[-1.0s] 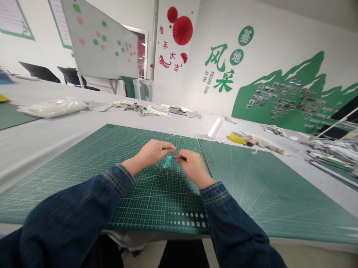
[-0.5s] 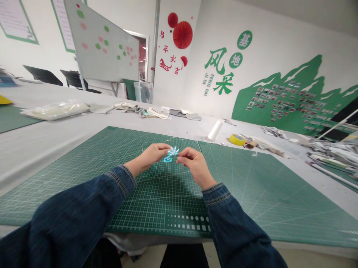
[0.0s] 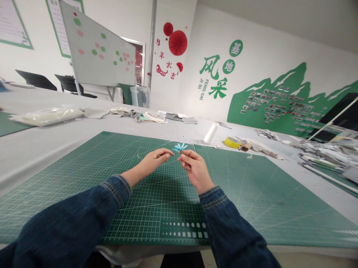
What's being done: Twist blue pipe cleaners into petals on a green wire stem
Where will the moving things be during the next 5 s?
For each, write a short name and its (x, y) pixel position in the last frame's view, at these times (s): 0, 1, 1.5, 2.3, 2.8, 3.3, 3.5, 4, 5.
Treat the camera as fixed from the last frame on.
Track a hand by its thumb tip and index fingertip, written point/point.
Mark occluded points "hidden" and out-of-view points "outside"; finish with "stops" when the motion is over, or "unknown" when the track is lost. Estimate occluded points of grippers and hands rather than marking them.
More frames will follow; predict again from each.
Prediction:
blue flower on a green wire stem: (180, 149) (173, 153) (179, 149) (177, 149) (175, 151) (173, 152) (172, 152) stops
left hand: (170, 155)/(173, 156) (176, 167)/(173, 165) (167, 162)/(168, 163) (164, 144)/(170, 150) (173, 160)/(170, 162) (177, 162)/(173, 154) (176, 160)/(175, 155) (177, 158)/(173, 156) (174, 156)/(171, 158)
right hand: (181, 156)/(181, 153) (177, 159)/(177, 156) (181, 155)/(181, 153) (179, 156)/(180, 153) (178, 157)/(178, 155) (175, 159)/(176, 156) (175, 159)/(178, 156) (174, 158)/(180, 155) (174, 159)/(173, 163)

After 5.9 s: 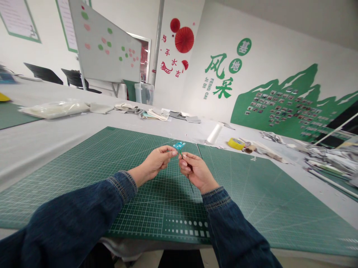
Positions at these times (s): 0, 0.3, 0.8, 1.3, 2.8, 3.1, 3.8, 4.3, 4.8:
blue flower on a green wire stem: (180, 147) (181, 146) (181, 146) (182, 147) (176, 151) (181, 148) (181, 150) (168, 164) (175, 151)
left hand: (177, 153)/(175, 154) (180, 154)/(175, 157) (181, 156)/(174, 159) (181, 160)/(178, 161) (180, 158)/(176, 159) (179, 153)/(180, 157) (175, 158)/(181, 159) (167, 156)/(174, 156) (173, 158)/(174, 161)
right hand: (182, 156)/(181, 159) (183, 155)/(182, 158) (183, 156)/(182, 157) (184, 155)/(181, 152) (180, 156)/(179, 156) (185, 153)/(183, 153) (188, 155)/(183, 156) (178, 163)/(174, 166) (180, 157)/(178, 153)

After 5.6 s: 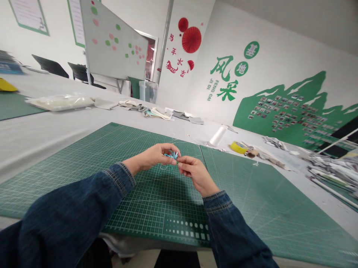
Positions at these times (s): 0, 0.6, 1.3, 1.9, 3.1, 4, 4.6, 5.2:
blue flower on a green wire stem: (173, 156) (177, 154) (181, 151) (181, 151) (171, 162) (185, 148) (177, 158) (179, 152)
left hand: (177, 164)/(179, 157) (180, 157)/(180, 155) (175, 152)/(181, 154) (178, 153)/(177, 161) (173, 155)/(177, 155) (179, 159)/(181, 164) (176, 155)/(178, 153) (178, 153)/(180, 156)
right hand: (178, 165)/(176, 162) (179, 163)/(178, 160) (183, 159)/(183, 156) (185, 158)/(183, 155) (180, 164)/(177, 166) (190, 155)/(187, 152) (184, 159)/(181, 160) (185, 157)/(183, 157)

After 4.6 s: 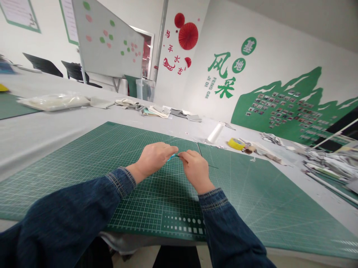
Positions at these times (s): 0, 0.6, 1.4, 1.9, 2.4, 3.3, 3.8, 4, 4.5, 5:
blue flower on a green wire stem: (174, 155) (176, 149) (177, 149) (167, 157) (180, 146) (169, 157) (179, 147) (180, 146) (178, 149) (167, 158)
left hand: (173, 152)/(175, 151) (175, 150)/(177, 153) (177, 155)/(177, 155) (170, 146)/(171, 147) (175, 157)/(176, 160) (173, 149)/(174, 150) (175, 153)/(176, 156) (177, 156)/(179, 159) (177, 155)/(177, 155) (169, 146)/(171, 148)
right hand: (181, 156)/(178, 157) (182, 154)/(180, 154) (185, 155)/(179, 154) (178, 158)/(172, 160) (185, 153)/(184, 151) (180, 157)/(174, 159) (183, 154)/(182, 150) (185, 153)/(183, 149) (187, 154)/(180, 153) (178, 159)/(173, 159)

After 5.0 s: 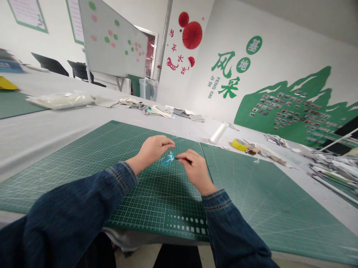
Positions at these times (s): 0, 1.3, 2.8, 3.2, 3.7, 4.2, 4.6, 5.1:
blue flower on a green wire stem: (170, 158) (174, 157) (171, 158) (179, 150) (183, 148) (176, 157) (170, 158) (186, 145)
left hand: (173, 146)/(174, 148) (177, 150)/(177, 151) (175, 148)/(177, 150) (176, 153)/(178, 156) (181, 157)/(183, 160) (180, 153)/(179, 154) (174, 148)/(175, 150) (182, 158)/(184, 161)
right hand: (181, 158)/(176, 159) (184, 156)/(178, 157) (183, 157)/(176, 158) (187, 155)/(184, 153) (190, 154)/(186, 151) (185, 156)/(181, 159) (181, 159)/(177, 160) (190, 152)/(189, 150)

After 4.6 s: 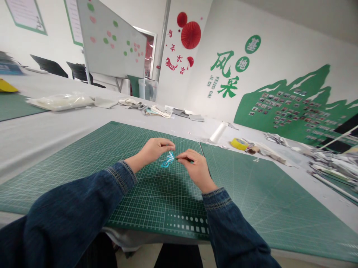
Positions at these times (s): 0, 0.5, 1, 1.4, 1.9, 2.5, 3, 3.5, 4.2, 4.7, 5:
blue flower on a green wire stem: (169, 159) (185, 145) (182, 152) (170, 158) (183, 146) (181, 149) (170, 159) (184, 146) (183, 150) (172, 155) (184, 145)
left hand: (173, 148)/(175, 150) (181, 158)/(183, 161) (179, 153)/(180, 156) (174, 148)/(175, 151) (179, 157)/(182, 161) (180, 154)/(179, 157) (175, 150)/(176, 153) (180, 157)/(181, 160) (180, 152)/(180, 153) (173, 148)/(175, 151) (180, 158)/(181, 162)
right hand: (180, 159)/(177, 160) (189, 152)/(188, 150) (188, 154)/(183, 156) (181, 159)/(177, 160) (187, 153)/(187, 152) (188, 154)/(183, 156) (180, 160)/(177, 161) (186, 154)/(187, 152) (186, 155)/(182, 154) (180, 159)/(179, 157) (188, 152)/(188, 149)

